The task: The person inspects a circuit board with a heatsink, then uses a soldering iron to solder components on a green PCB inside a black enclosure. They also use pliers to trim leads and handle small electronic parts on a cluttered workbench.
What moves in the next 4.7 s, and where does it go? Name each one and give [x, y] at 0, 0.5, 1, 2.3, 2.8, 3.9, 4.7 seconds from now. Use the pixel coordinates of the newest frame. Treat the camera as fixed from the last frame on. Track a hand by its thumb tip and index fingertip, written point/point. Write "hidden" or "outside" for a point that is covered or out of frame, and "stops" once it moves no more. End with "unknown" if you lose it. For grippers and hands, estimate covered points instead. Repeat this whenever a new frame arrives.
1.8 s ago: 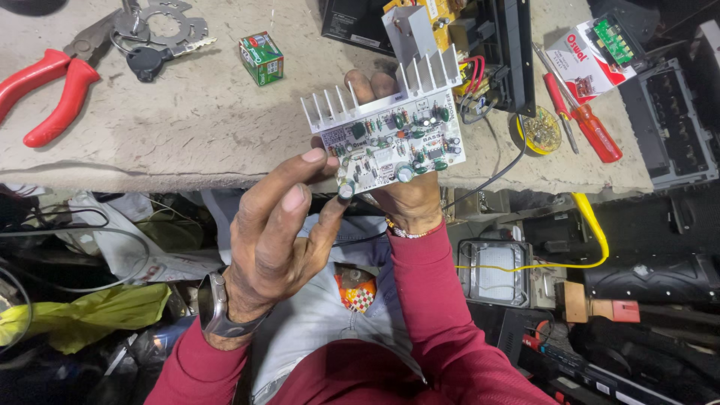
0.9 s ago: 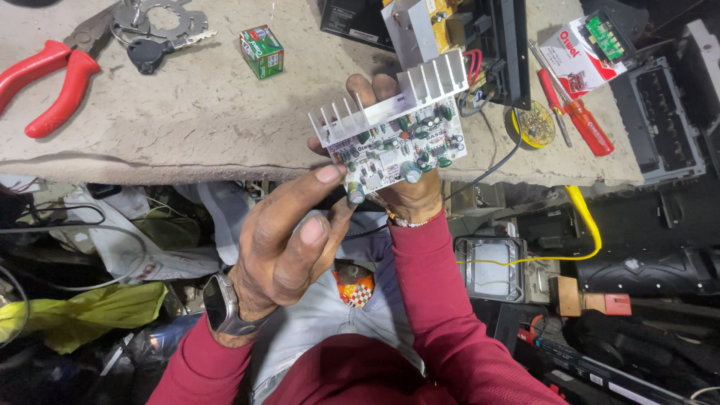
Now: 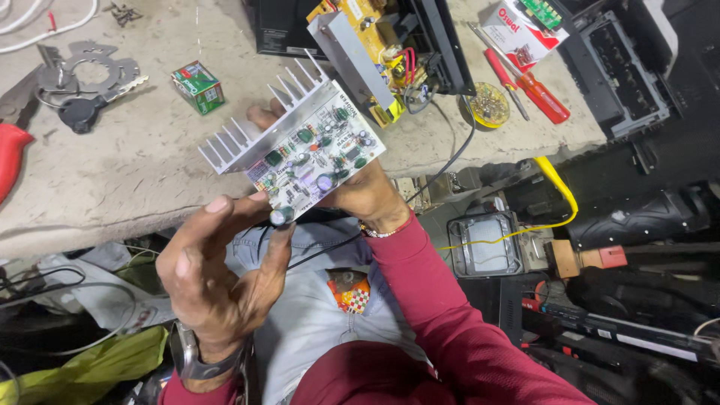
white circuit board with finned heatsink: [302, 146] [346, 154] [427, 174] [508, 218] [509, 213] [518, 201] [520, 201]
left hand: [289, 221]/[189, 249] [314, 229]/[285, 254] [392, 228]/[399, 243] [338, 204]/[325, 208] [355, 232]/[340, 241] [357, 230]/[337, 235] [411, 283]/[416, 271]
right hand: [311, 200]/[298, 112] [370, 224]/[347, 119] [425, 222]/[418, 148] [491, 263]/[516, 194] [496, 254]/[516, 188] [501, 243]/[526, 179] [498, 240]/[523, 176]

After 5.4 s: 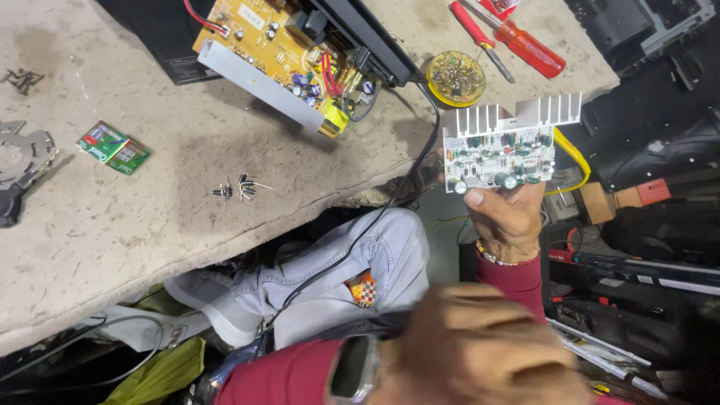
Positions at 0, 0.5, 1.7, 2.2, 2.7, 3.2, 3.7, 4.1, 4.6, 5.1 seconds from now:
white circuit board with finned heatsink: [504, 146] [509, 135] hidden hidden outside stops
black panel with yellow circuit board: [304, 51] [304, 51] [304, 51] [304, 51] [304, 51] [301, 40] [322, 64] [324, 58] [314, 80] [310, 72]
left hand: [545, 385]/[547, 364] outside [214, 149]/[201, 139] [267, 178]/[266, 157] [241, 160]/[211, 134] [233, 75]/[208, 8] [252, 67]/[222, 25] [247, 60]/[208, 17] [233, 102]/[215, 67] [223, 116]/[205, 74]

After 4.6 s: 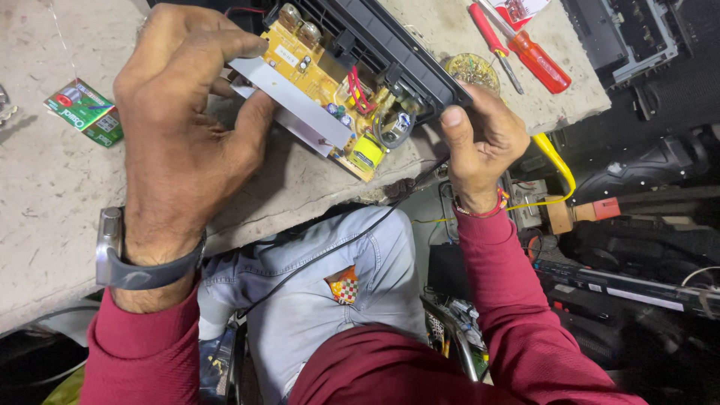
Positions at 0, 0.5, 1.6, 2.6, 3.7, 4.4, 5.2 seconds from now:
black panel with yellow circuit board: [343, 81] [341, 71] [343, 71] [338, 69] [346, 64] [353, 62] [362, 59]
left hand: [259, 94]/[251, 54] [244, 107]/[240, 60] [224, 92]/[231, 55] [225, 102]/[228, 53] [226, 106]/[231, 44] [248, 115]/[237, 34] [250, 121]/[244, 22]
right hand: [450, 112]/[462, 87] [441, 106]/[453, 84] [434, 114]/[446, 96] [430, 122]/[447, 108] [430, 124]/[446, 110] [435, 124]/[450, 106] [434, 116]/[451, 102]

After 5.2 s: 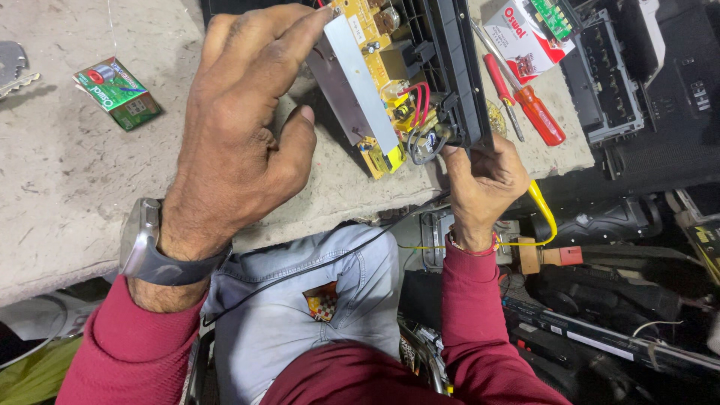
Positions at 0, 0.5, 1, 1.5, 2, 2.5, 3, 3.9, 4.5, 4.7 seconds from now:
black panel with yellow circuit board: [399, 79] [409, 76] [420, 73] [423, 72] [404, 75] [391, 77] [394, 71] stops
left hand: [289, 118]/[317, 23] [294, 121]/[328, 22] [319, 138]/[345, 16] [315, 138]/[340, 16] [297, 120]/[317, 11] [286, 119]/[310, 17] [290, 122]/[307, 10] [306, 119]/[304, 5] [291, 116]/[305, 8] [290, 116]/[306, 6]
right hand: [451, 144]/[469, 133] [458, 141]/[476, 128] [467, 134]/[484, 114] [468, 132]/[489, 110] [455, 148]/[468, 131] [444, 157]/[464, 134] [449, 154]/[464, 128] stops

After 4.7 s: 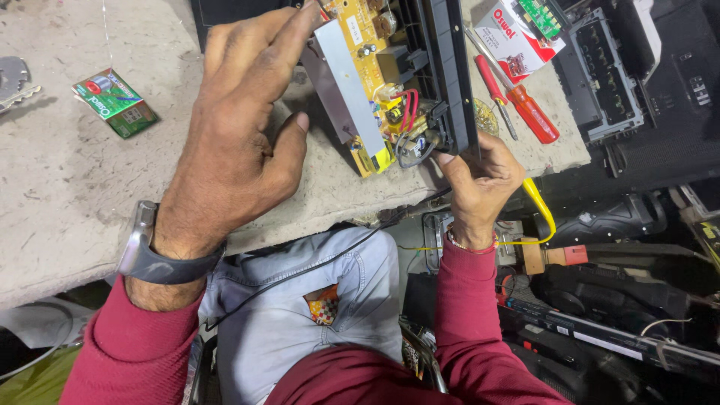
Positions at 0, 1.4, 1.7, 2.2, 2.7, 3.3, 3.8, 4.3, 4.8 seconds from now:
left hand: [290, 124]/[305, 18] [282, 124]/[313, 20] [273, 122]/[315, 19] [274, 122]/[312, 18] [288, 118]/[311, 18] [287, 114]/[311, 23] stops

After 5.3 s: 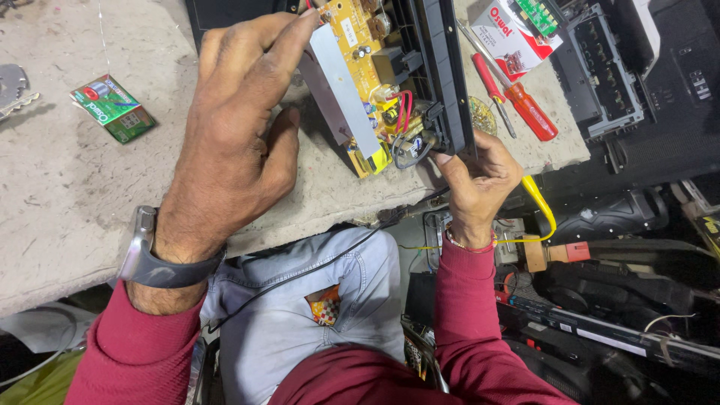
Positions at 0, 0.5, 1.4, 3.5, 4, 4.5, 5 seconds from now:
black panel with yellow circuit board: [386, 77] [388, 77] [388, 78] [378, 5] [409, 19] [402, 37] [376, 16]
black power cord: [370, 234] [370, 234] [370, 234] [370, 234] [400, 210] [429, 187] [398, 179]
left hand: [277, 120]/[305, 28] [278, 118]/[308, 27] [277, 118]/[308, 22] [347, 100]/[330, 79] [355, 110]/[348, 93] [344, 114]/[336, 92] [330, 77]/[310, 61]

